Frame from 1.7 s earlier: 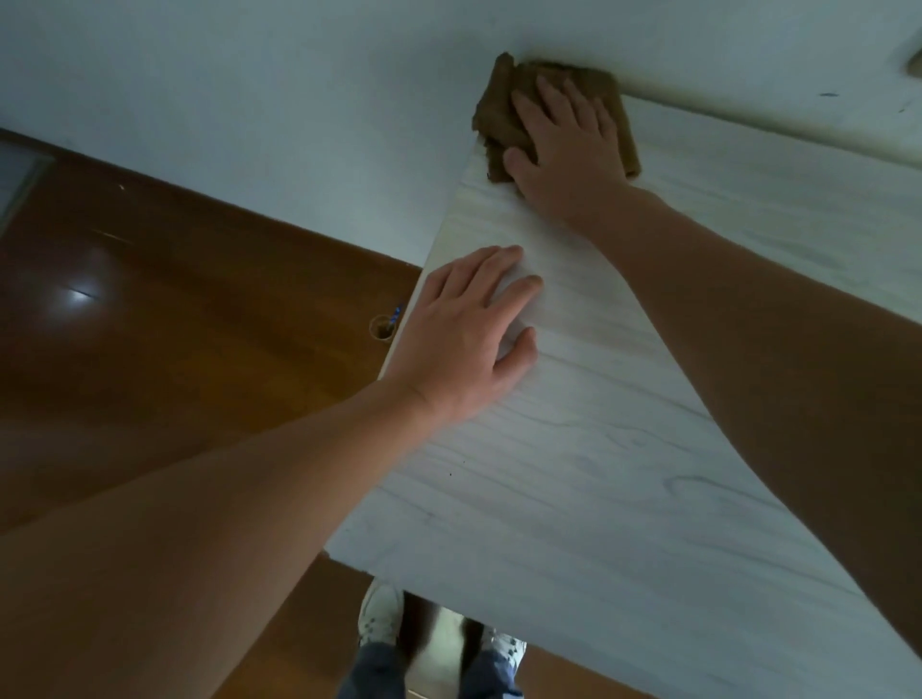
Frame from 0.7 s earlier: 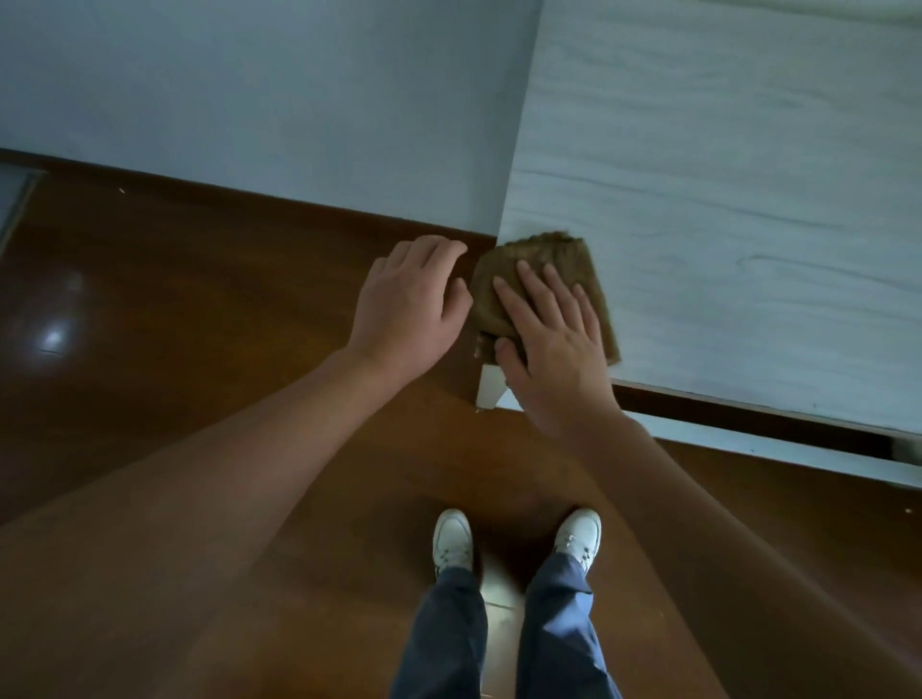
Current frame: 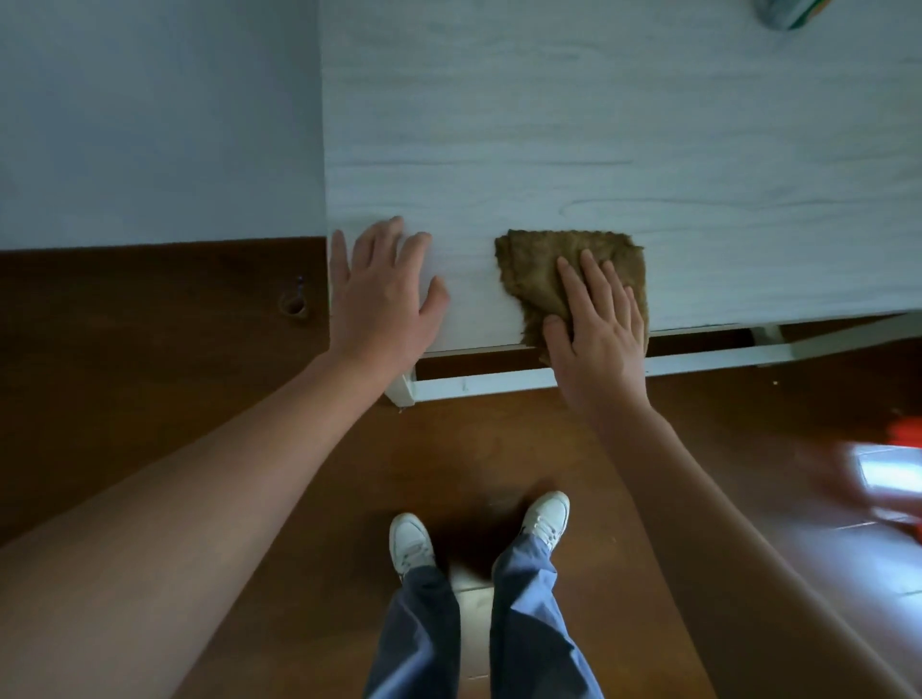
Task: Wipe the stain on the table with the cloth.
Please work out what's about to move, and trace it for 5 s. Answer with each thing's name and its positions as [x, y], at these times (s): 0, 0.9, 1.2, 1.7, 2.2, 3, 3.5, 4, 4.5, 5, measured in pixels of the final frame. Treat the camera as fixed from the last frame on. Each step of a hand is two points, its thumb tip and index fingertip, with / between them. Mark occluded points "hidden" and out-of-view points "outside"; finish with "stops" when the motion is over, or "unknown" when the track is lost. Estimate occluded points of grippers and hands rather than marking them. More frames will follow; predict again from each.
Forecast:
brown cloth: [572, 288] [870, 270] [870, 268] [794, 251] outside outside outside outside outside outside
left hand: [435, 274]/[421, 242] [716, 256]/[697, 223] [714, 255]/[698, 218] [709, 257]/[694, 218] [840, 192]/[818, 162] outside outside outside outside outside
right hand: [556, 312]/[569, 261] [846, 289]/[867, 246] [839, 291]/[864, 246] [766, 274]/[766, 227] [905, 211]/outside outside outside outside outside outside

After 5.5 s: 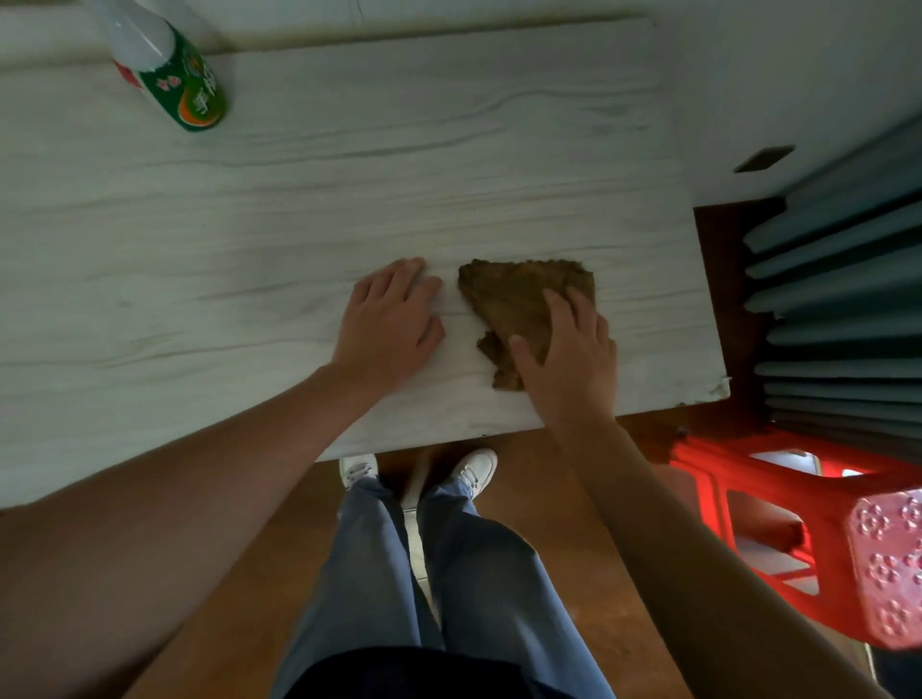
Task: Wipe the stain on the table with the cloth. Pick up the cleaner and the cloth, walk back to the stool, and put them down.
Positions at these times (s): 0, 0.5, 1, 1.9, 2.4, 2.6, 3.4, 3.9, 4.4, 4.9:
brown cloth: [530, 317] [533, 316] [433, 347] [331, 274] [368, 372] [369, 414] outside outside outside outside
white and green spray cleaner bottle: [167, 66] [167, 66] [167, 66] [181, 63] [183, 92] [193, 181] [274, 654] outside outside outside
left hand: [433, 319]/[428, 284] [276, 378]/[269, 357] [169, 325]/[183, 319] [191, 89]/[155, 52] [196, 131]/[159, 83] [196, 230]/[171, 159] outside/[272, 690] outside outside outside
right hand: [519, 334]/[554, 290] [498, 350]/[534, 302] [422, 365]/[460, 324] [332, 261]/[354, 241] [371, 362]/[387, 346] [373, 405]/[392, 390] outside outside outside outside

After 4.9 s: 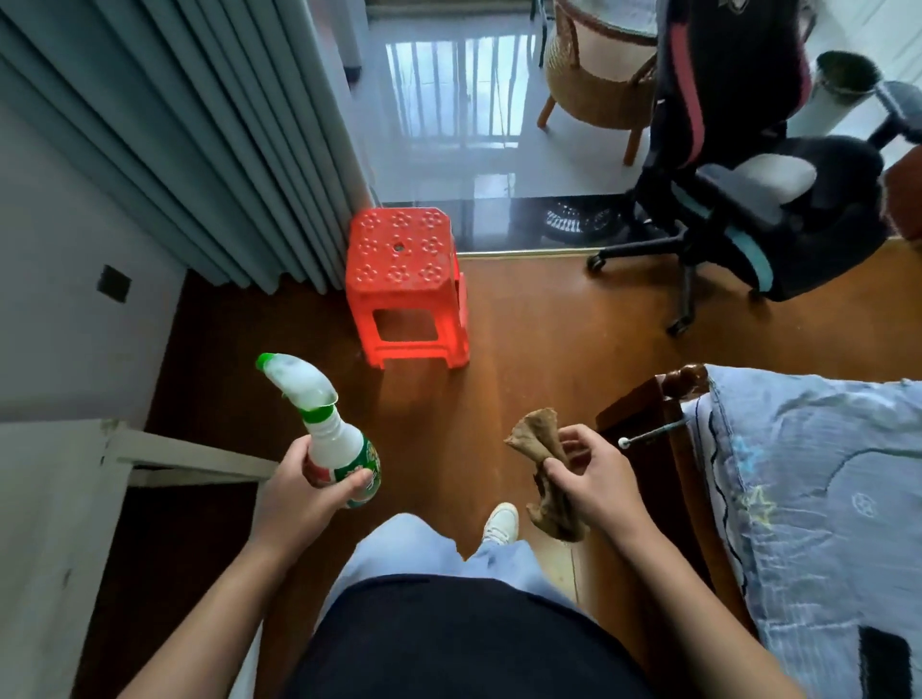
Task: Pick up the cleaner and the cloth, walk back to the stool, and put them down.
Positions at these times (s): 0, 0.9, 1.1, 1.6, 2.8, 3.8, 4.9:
brown cloth: [549, 474] [553, 231] [538, 186] [459, 127] [413, 214] [412, 240] [426, 244]
white and green spray cleaner bottle: [337, 448] [390, 192] [396, 151] [375, 172] [385, 213] [374, 243] [377, 238]
left hand: [369, 477]/[338, 442] [415, 246]/[387, 230] [419, 204]/[389, 197] [404, 228]/[365, 231] [408, 236]/[388, 249] [391, 258]/[356, 270] [392, 259]/[370, 274]
right hand: [542, 465]/[549, 448] [549, 232]/[552, 217] [536, 186]/[536, 172] [455, 126]/[449, 114] [409, 210]/[402, 210] [419, 233]/[418, 230] [432, 221]/[421, 219]

